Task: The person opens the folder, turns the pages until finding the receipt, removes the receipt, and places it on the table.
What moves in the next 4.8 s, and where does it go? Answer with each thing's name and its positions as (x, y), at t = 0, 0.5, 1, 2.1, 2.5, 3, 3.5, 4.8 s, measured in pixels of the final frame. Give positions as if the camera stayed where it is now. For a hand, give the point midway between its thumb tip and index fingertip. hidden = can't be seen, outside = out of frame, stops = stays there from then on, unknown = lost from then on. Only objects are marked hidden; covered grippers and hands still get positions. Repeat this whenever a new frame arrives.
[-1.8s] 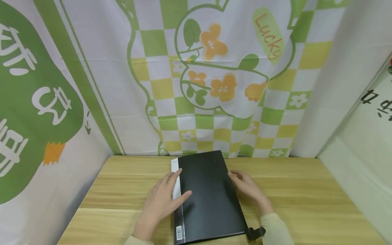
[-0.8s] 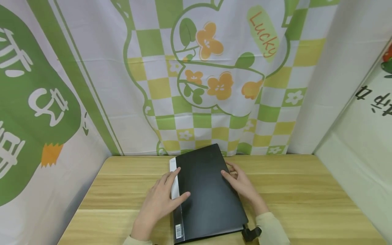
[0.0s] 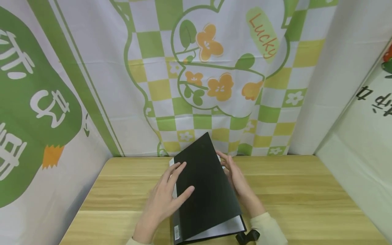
black folder: (204, 191) (197, 193) (196, 194) (168, 200) (168, 201) (168, 202) hidden (169, 201)
left hand: (192, 174) (205, 173) (205, 187) (120, 193) (116, 203) (119, 210) unknown
right hand: (225, 153) (214, 155) (219, 157) (240, 159) (244, 160) (241, 162) (237, 165) (226, 162)

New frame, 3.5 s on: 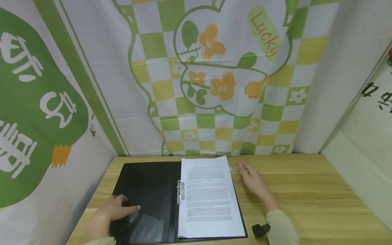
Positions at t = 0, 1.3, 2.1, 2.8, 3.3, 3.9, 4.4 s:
right hand: (240, 164) (229, 160) (228, 161) (228, 162) (226, 157) (222, 158) (216, 159)

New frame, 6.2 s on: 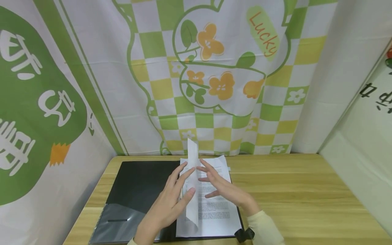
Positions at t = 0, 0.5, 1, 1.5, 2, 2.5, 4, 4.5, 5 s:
printed white page: (192, 187) (187, 190) (185, 192) (172, 190) (161, 197) stops
left hand: (197, 178) (197, 191) (194, 193) (197, 199) (191, 202) stops
right hand: (206, 165) (204, 167) (222, 159) (230, 157) (232, 157) (236, 159) (227, 165) (224, 166) (223, 166)

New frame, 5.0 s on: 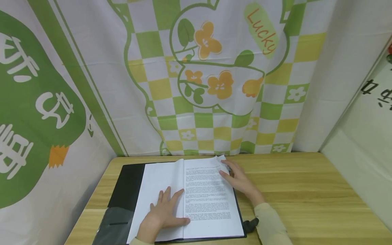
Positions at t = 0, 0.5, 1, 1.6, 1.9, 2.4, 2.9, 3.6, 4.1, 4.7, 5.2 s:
printed white page: (208, 196) (208, 196) (208, 195) (207, 194) (206, 194) (203, 192) (194, 188) (184, 191) (182, 194) (176, 196) (173, 195)
left hand: (188, 203) (189, 203) (188, 203) (189, 202) (189, 202) (190, 194) (192, 177) (194, 189) (193, 196) stops
right hand: (223, 166) (222, 164) (216, 166) (211, 168) (210, 169) (208, 164) (202, 166) (194, 175) (208, 168) (228, 163) (233, 161)

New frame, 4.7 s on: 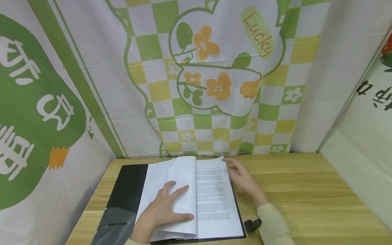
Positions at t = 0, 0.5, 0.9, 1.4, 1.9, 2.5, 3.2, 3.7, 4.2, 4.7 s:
printed white page: (175, 197) (171, 195) (170, 195) (166, 194) (164, 195) (162, 196) (159, 201) (160, 198) stops
left hand: (193, 199) (192, 197) (192, 197) (186, 194) (187, 194) (186, 195) (185, 201) unknown
right hand: (227, 164) (232, 162) (232, 161) (233, 163) (230, 166) (228, 167) (226, 167) (224, 166) (219, 166) (213, 165)

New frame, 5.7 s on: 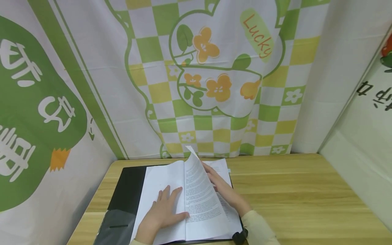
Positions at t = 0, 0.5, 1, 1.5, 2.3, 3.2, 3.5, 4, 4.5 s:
printed white page: (202, 195) (197, 193) (190, 187) (181, 192) (172, 197) (168, 197) (166, 198) (164, 199) (163, 201)
left hand: (187, 198) (186, 174) (186, 173) (185, 180) (178, 191) (180, 190) (187, 191) (187, 194) (185, 199)
right hand: (206, 166) (202, 169) (195, 175) (189, 182) (212, 170) (225, 166) (228, 164) (230, 163) (231, 167)

